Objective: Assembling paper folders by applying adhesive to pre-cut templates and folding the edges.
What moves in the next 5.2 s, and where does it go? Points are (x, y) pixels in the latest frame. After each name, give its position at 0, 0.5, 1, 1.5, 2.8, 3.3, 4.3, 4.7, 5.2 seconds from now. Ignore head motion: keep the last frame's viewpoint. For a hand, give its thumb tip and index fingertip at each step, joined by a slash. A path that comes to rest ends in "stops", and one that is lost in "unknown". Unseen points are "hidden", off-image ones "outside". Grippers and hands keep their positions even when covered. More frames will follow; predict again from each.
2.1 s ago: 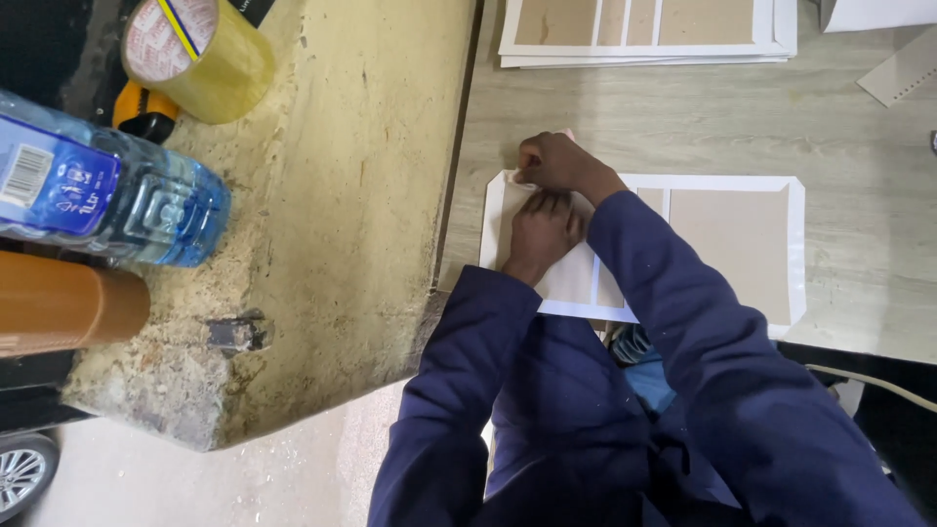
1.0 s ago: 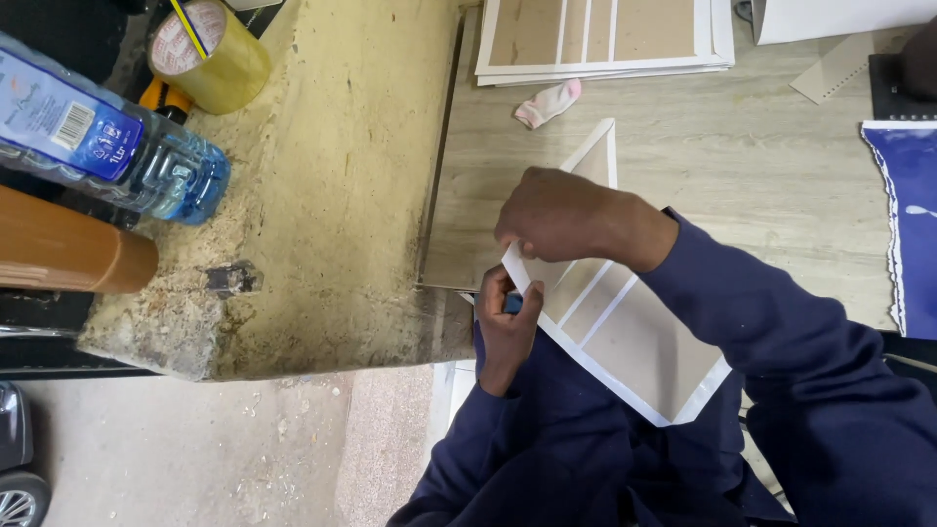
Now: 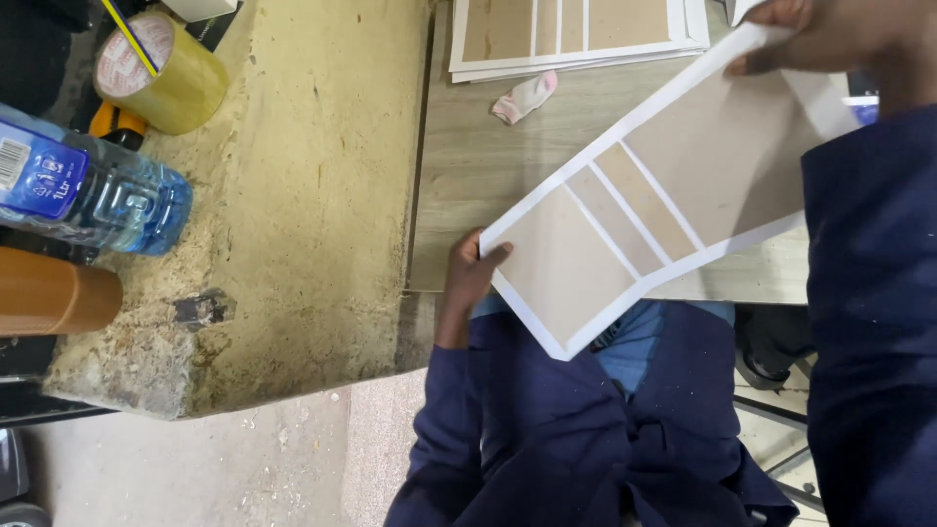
white-edged cardboard folder cover: (656, 202) (600, 213) stops
left hand: (509, 246)/(506, 236) (488, 176)/(485, 163) (505, 173)/(513, 158) (563, 161)/(565, 162) (569, 184)/(576, 165) (535, 182)/(530, 151) (555, 183)/(560, 167) (552, 182)/(559, 171) (547, 182)/(548, 191)
right hand: (732, 68)/(733, 33) (703, 153)/(696, 147) (583, 180)/(594, 145) (589, 180)/(597, 156) (587, 179)/(617, 143) (589, 174)/(622, 162) (636, 175)/(658, 163) (636, 167)/(668, 178) (522, 138)/(512, 131)

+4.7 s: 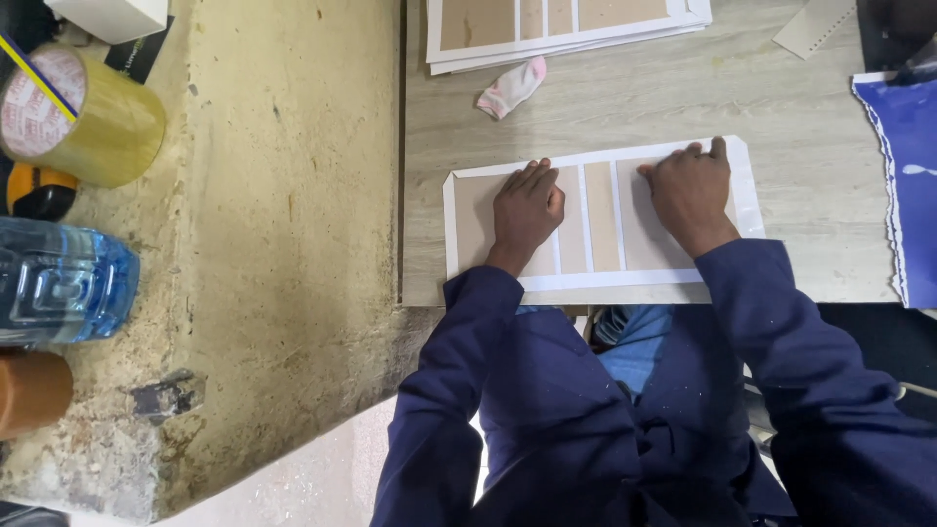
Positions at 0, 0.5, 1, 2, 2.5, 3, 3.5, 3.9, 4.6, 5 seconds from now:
white-edged cardboard folder cover: (603, 220) (603, 221) (604, 221) (600, 223) (597, 221) (602, 219) (587, 229) (595, 224) (564, 293) (564, 291)
small white and pink sock: (511, 88) (525, 99) (705, 119) (552, 137) (538, 126) (484, 145) (732, 109) (744, 78) stops
left hand: (550, 185)/(558, 172) (546, 187)/(547, 197) (540, 186)/(545, 159) (528, 186)/(534, 172) (513, 189)/(505, 172) (509, 191)/(507, 204) (502, 193)/(500, 219) (506, 330)/(513, 343) (460, 210)/(452, 200) (446, 199)/(456, 176)
right hand: (640, 163)/(674, 173) (515, 136)/(503, 128) (694, 148)/(714, 153) (549, 163)/(556, 154) (536, 150)/(544, 141) (479, 173)/(499, 164) (735, 104)/(753, 91) (569, 189)/(579, 149) (611, 235)/(616, 196) (614, 143)/(601, 136)

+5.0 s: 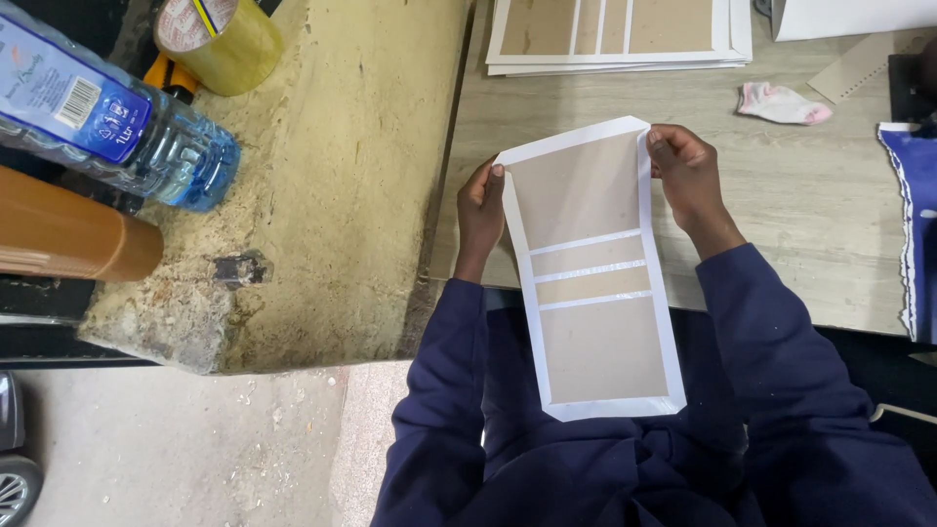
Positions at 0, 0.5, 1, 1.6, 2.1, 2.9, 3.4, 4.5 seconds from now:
left hand: (495, 165)/(505, 148) (512, 168)/(517, 158) (512, 169)/(518, 161) (509, 184)/(513, 169) (510, 179)/(515, 170) (528, 161)/(538, 160) (532, 164)/(535, 161) (542, 189)/(549, 174)
right hand: (655, 138)/(643, 131) (661, 146)/(664, 141) (668, 149)/(662, 162) (667, 143)/(664, 167) (663, 144)/(660, 166) (672, 143)/(660, 148) (569, 183)/(584, 152) (566, 189)/(600, 156)

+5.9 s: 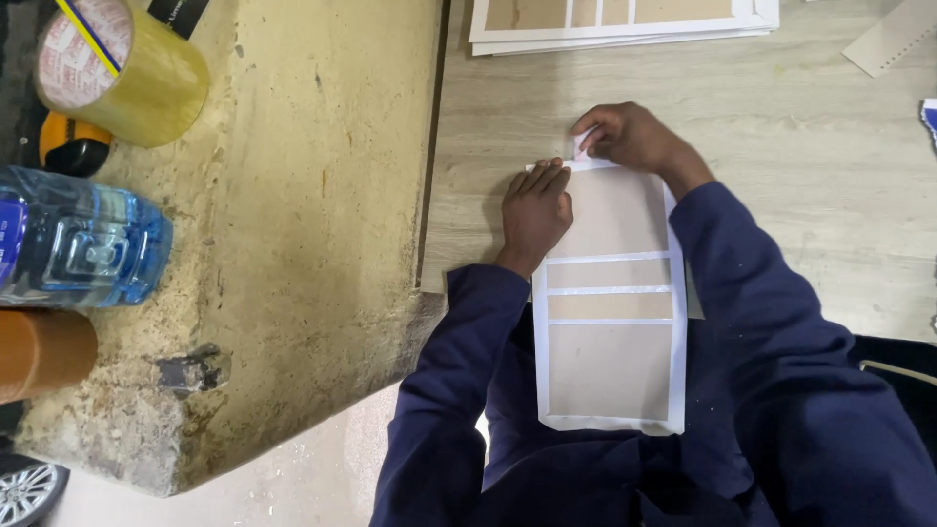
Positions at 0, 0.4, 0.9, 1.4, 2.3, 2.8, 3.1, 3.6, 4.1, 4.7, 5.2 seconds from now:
white-edged cardboard folder cover: (609, 290) (610, 291) (609, 287) (606, 290) (612, 295) (608, 267) (619, 279) (610, 281) stops
small white and pink sock: (587, 142) (612, 144) (691, 159) (536, 168) (712, 88) stops
left hand: (560, 187)/(571, 171) (560, 192)/(569, 177) (557, 193)/(565, 182) (557, 201)/(566, 200) (512, 185)/(520, 174) (506, 178)/(517, 167) (509, 170)/(527, 158) (517, 163)/(526, 177) (531, 162)/(535, 160) (529, 160)/(531, 159) (523, 154)/(529, 155)
right hand: (593, 155)/(573, 135) (606, 151)/(606, 143) (665, 146)/(668, 140) (535, 167)/(538, 161) (542, 363)/(538, 360) (806, 258)/(828, 192) (701, 193)/(702, 183) (688, 143)/(678, 136) (677, 141)/(676, 137) (679, 136)/(677, 153) (681, 138)/(680, 154)

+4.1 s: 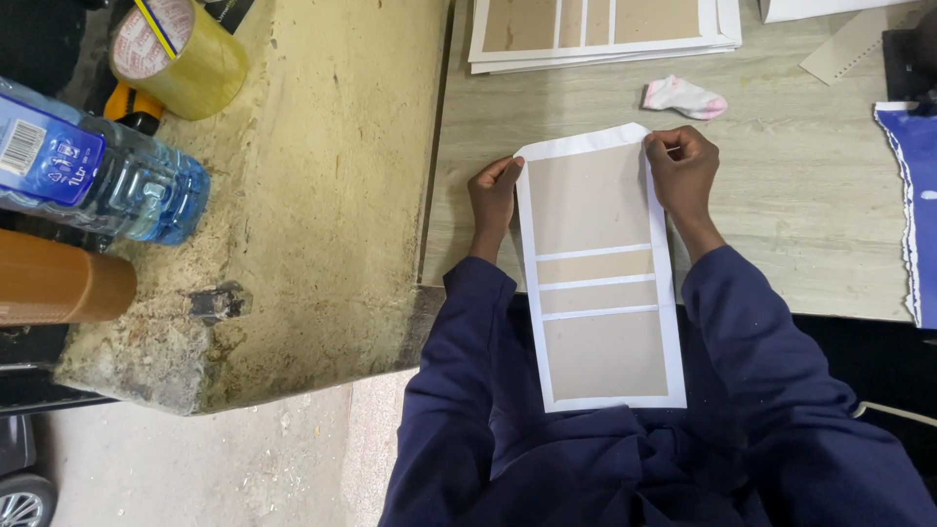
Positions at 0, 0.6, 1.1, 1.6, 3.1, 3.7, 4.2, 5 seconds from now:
small white and pink sock: (684, 98) (684, 98) (684, 98) (684, 98) (684, 98) (684, 98) (684, 98) (643, 97)
left hand: (521, 159)/(525, 159) (519, 156)/(521, 157) (514, 153)/(520, 156) (519, 154)/(520, 162) (543, 181)/(541, 169) (543, 195)/(549, 170) (566, 185)/(566, 162) (558, 188)/(562, 158)
right hand: (651, 139)/(650, 135) (655, 138)/(653, 153) (656, 139)/(656, 154) (656, 140)/(655, 154) (548, 193)/(556, 165) (563, 196)/(563, 160) (572, 188)/(594, 176) (657, 103)/(650, 100)

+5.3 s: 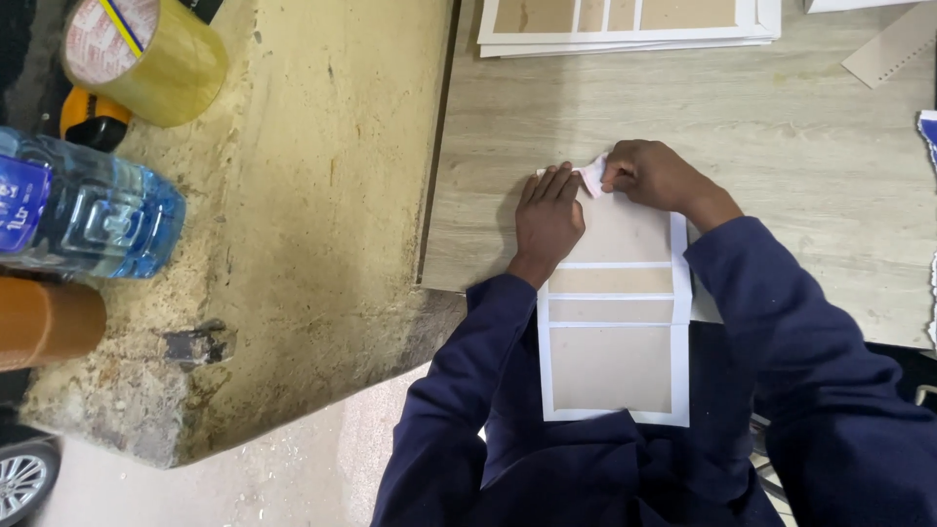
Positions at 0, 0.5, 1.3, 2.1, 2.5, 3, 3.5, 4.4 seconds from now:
white-edged cardboard folder cover: (613, 293) (615, 291) (613, 301) (649, 88) (623, 187) stops
small white and pink sock: (594, 174) (544, 162) (708, 203) (714, 221) (839, 273) (635, 204) (660, 97) (617, 202)
left hand: (570, 196)/(578, 174) (575, 211)/(579, 213) (505, 300)/(521, 316) (606, 193)/(635, 138) (562, 224)/(543, 180) (560, 207)/(532, 171) stops
right hand: (608, 184)/(606, 186) (556, 165)/(552, 167) (714, 225)/(706, 225) (708, 238)/(713, 233) (862, 260)/(858, 276) (641, 220)/(635, 212) (666, 107)/(663, 109) (611, 212)/(619, 214)

